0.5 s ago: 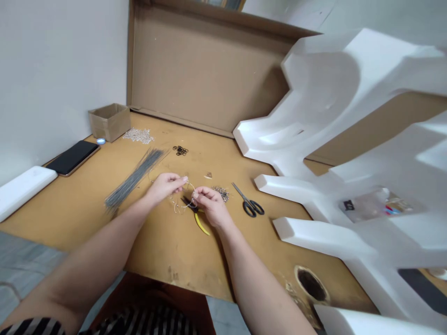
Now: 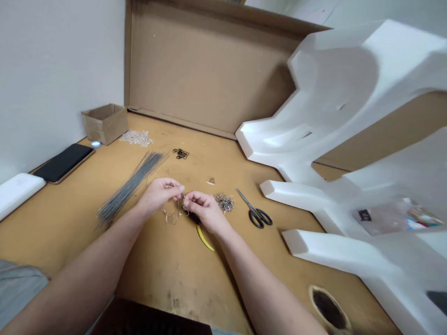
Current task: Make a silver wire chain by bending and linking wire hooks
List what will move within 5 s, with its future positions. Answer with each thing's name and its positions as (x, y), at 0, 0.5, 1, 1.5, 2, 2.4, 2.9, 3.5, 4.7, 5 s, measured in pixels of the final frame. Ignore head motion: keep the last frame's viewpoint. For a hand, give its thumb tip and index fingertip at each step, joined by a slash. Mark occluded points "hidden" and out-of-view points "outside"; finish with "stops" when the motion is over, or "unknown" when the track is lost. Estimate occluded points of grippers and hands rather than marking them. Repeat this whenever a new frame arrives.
left hand: (186, 187)/(182, 190) (185, 198)/(186, 193) (185, 197)/(185, 194) (185, 196)/(185, 192) (185, 196)/(184, 193) (183, 193)/(182, 189) stops
right hand: (182, 202)/(184, 204) (189, 207)/(190, 210) (191, 206)/(190, 208) (189, 206)/(193, 212) (195, 205)/(196, 212) (192, 203)/(195, 212) (192, 204)/(195, 213) (191, 204)/(191, 211) (185, 209)/(188, 214) (191, 204)/(189, 207)

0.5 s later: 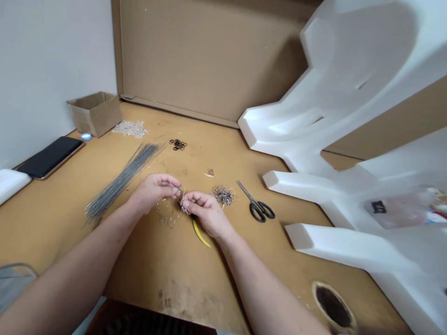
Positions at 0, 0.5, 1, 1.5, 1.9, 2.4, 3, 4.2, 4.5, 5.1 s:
left hand: (179, 191)/(179, 185) (179, 190)/(179, 187) (179, 190)/(179, 185) (178, 189)/(178, 186) (177, 186)/(176, 182) (177, 183)/(176, 180) (176, 182)/(174, 178) (176, 183)/(175, 179) (176, 183)/(175, 178) (177, 184)/(177, 181)

